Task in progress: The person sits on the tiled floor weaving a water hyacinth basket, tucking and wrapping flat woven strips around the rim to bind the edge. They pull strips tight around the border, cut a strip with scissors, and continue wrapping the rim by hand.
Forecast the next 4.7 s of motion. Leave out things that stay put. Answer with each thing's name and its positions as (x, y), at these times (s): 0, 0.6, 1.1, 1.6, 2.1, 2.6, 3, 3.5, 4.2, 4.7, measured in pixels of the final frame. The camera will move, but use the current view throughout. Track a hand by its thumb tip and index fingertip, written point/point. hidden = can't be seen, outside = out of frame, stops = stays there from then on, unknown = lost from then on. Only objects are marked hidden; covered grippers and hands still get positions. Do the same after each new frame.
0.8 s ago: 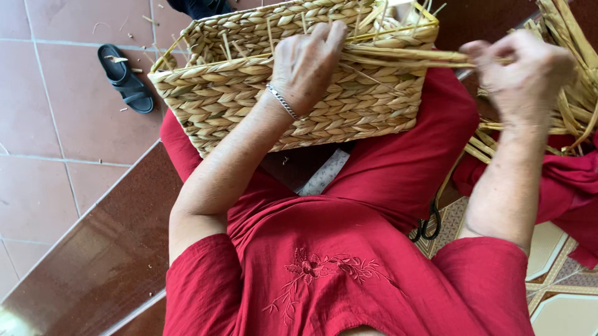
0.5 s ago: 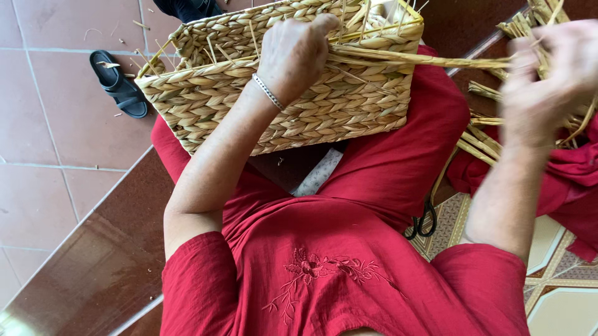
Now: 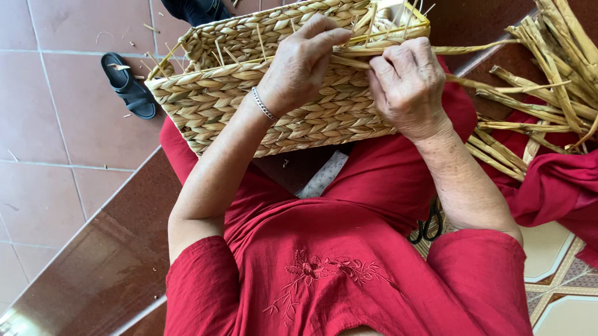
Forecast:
flat water hyacinth binding strips: (378, 53) (374, 49) (370, 47) (366, 51) (360, 59) (398, 62) (388, 59) (393, 46) (401, 49) (405, 47)
left hand: (328, 49)/(349, 33) (363, 64)/(348, 47) (360, 57)/(344, 54) (342, 59)/(342, 46) (341, 38)/(337, 36) (336, 40)/(350, 23) (352, 49)/(366, 31) (366, 52)/(367, 33) (358, 32)/outside (373, 41)/(389, 26)
right hand: (376, 67)/(380, 62) (374, 48)/(377, 38) (377, 28)/(380, 24) (367, 37)/(381, 29) (362, 60)/(381, 66) (415, 61)/(436, 55) (399, 72)/(412, 70) (403, 38)/(417, 37) (422, 42)/(438, 39) (402, 57)/(406, 54)

